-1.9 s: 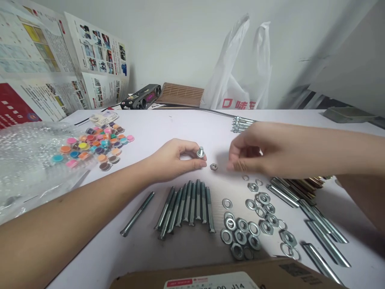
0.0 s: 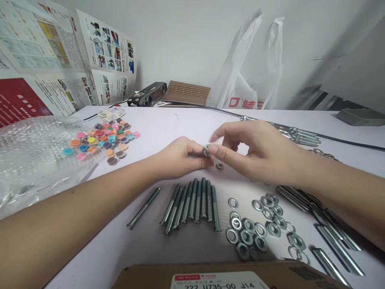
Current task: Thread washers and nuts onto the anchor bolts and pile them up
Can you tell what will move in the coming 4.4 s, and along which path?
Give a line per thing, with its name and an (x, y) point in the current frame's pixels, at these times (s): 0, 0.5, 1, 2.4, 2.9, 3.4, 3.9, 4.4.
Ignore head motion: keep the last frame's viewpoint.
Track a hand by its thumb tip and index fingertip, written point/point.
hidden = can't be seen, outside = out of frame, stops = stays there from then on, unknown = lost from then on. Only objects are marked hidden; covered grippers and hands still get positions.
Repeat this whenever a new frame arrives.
silver anchor bolt: (215, 208) (215, 208) (215, 208) (215, 208) (223, 207) (216, 148) (206, 145) (210, 150)
silver bolt sleeve: hidden hidden hidden hidden (260, 155) (255, 157) (252, 159) (226, 138)
left hand: (214, 164)/(216, 166) (213, 165)/(213, 167) (214, 166)/(214, 167) (212, 150)/(209, 160) (209, 153)/(208, 161) (219, 159)/(219, 158) (207, 157)/(208, 157) (208, 159)/(210, 162)
right hand: (213, 154)/(223, 157) (224, 130)/(245, 167) (219, 139)/(225, 156) (221, 167)/(244, 182) (226, 195)/(243, 209) (221, 151)/(222, 151) (248, 160)/(250, 157) (217, 147)/(215, 144)

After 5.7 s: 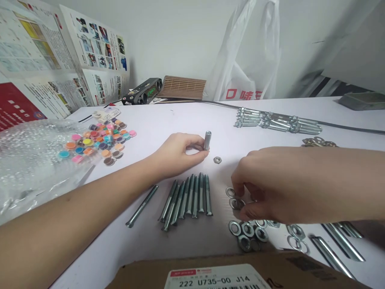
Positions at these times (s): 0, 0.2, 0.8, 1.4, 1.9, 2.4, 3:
flat silver washer: (239, 204) (237, 204) (222, 140) hidden hidden hidden (209, 131)
left hand: (207, 154)/(209, 154) (206, 154)/(209, 154) (211, 152)/(211, 150) (207, 153)/(202, 153) (207, 154)/(201, 154) stops
right hand: (241, 206)/(259, 199) (239, 203)/(255, 204) (224, 140)/(230, 141) (239, 104)/(241, 102) (225, 110)/(228, 110) (228, 108)/(234, 112) (207, 126)/(213, 134)

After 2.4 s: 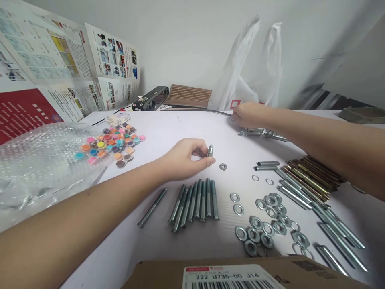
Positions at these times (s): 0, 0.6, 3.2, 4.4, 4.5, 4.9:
flat silver washer: hidden (217, 139) (214, 155) (213, 156) stops
silver hex nut: hidden hidden (255, 218) (244, 193) (243, 191) (219, 154)
left hand: (214, 160)/(208, 160) (215, 162)/(207, 162) (217, 163)/(210, 162) (217, 165)/(210, 166) (217, 165)/(210, 166) (217, 166)/(215, 168)
right hand: (233, 118)/(238, 121) (216, 134)/(220, 142) (221, 152)/(233, 160) unknown

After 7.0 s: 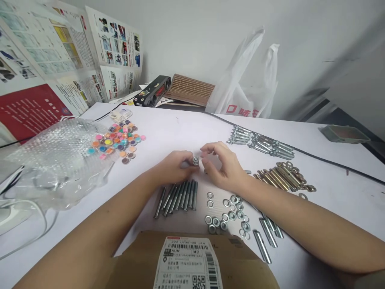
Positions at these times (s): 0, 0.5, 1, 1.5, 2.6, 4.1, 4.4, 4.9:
silver anchor bolt: (195, 196) (195, 196) (195, 196) (195, 196) (195, 196) (195, 196) (195, 196) (201, 164)
silver bolt sleeve: hidden hidden hidden hidden hidden hidden (243, 171) (234, 165)
silver hex nut: (196, 160) (194, 159) (196, 160) (196, 161) (205, 158) hidden hidden hidden
left hand: (197, 168)/(194, 169) (197, 167)/(197, 167) (197, 168)/(194, 169) (196, 168)/(193, 169) (196, 162)/(199, 161) (188, 155)/(187, 159) (190, 157)/(182, 165) (202, 167)/(199, 173)
right hand: (205, 161)/(201, 155) (200, 165)/(191, 155) (198, 166)/(196, 158) (203, 163)/(199, 157) (202, 163)/(206, 161) (233, 158)/(240, 162) (200, 192)/(218, 201) (204, 172)/(207, 180)

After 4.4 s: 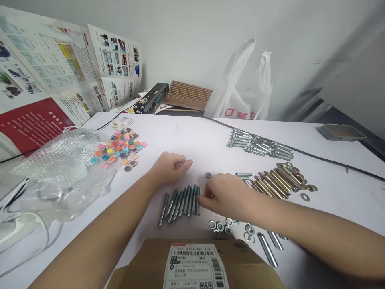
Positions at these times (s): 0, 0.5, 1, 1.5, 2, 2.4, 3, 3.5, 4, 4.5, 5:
silver anchor bolt: (198, 201) (202, 169) (194, 162) (199, 159) (200, 161) (200, 156) (198, 161) stops
silver bolt sleeve: (244, 174) (235, 169) (226, 163) (217, 158) (206, 154) (199, 156) (197, 162) (195, 160) stops
thin spring washer: (231, 186) (231, 186) (231, 186) (231, 186) (231, 186) (231, 186) (230, 183) (201, 158) (199, 158) stops
left hand: (191, 162)/(184, 170) (204, 172)/(201, 178) (199, 164)/(199, 164) (201, 166)/(193, 172) (202, 166)/(193, 173) (202, 166)/(196, 172) (200, 168)/(197, 169) (202, 165)/(201, 160) (201, 165)/(203, 161) (201, 165)/(200, 163) (201, 165)/(199, 163)
right hand: (203, 197)/(221, 205) (206, 177)/(209, 185) (251, 172)/(247, 172) (224, 161)/(223, 160) (210, 155)/(205, 152) (205, 158)/(199, 141) (235, 187)/(236, 189) (205, 158)/(206, 161) (198, 158)/(203, 163) (217, 202)/(217, 201) (216, 200)/(221, 203)

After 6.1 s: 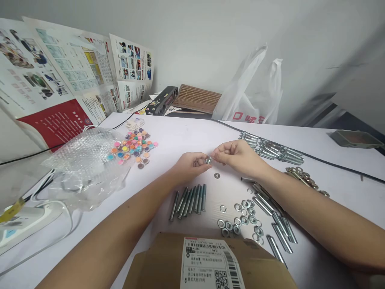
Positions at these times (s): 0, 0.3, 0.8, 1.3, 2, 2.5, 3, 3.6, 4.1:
silver hex nut: hidden hidden (238, 221) (238, 221) hidden hidden (243, 224) (218, 173) (209, 159)
left hand: (211, 166)/(211, 164) (211, 166)/(209, 164) (210, 165)/(209, 164) (211, 166)/(210, 164) (211, 166)/(209, 165) (210, 166)/(208, 165) (210, 166)/(208, 166) (211, 166)/(209, 167) (210, 166)/(204, 173)
right hand: (212, 155)/(213, 159) (215, 154)/(216, 157) (253, 178)/(259, 175) (224, 176)/(227, 172) (252, 213)/(252, 215) (253, 217)/(252, 221) (257, 222)/(250, 224) (225, 179)/(223, 178) (211, 163)/(209, 160)

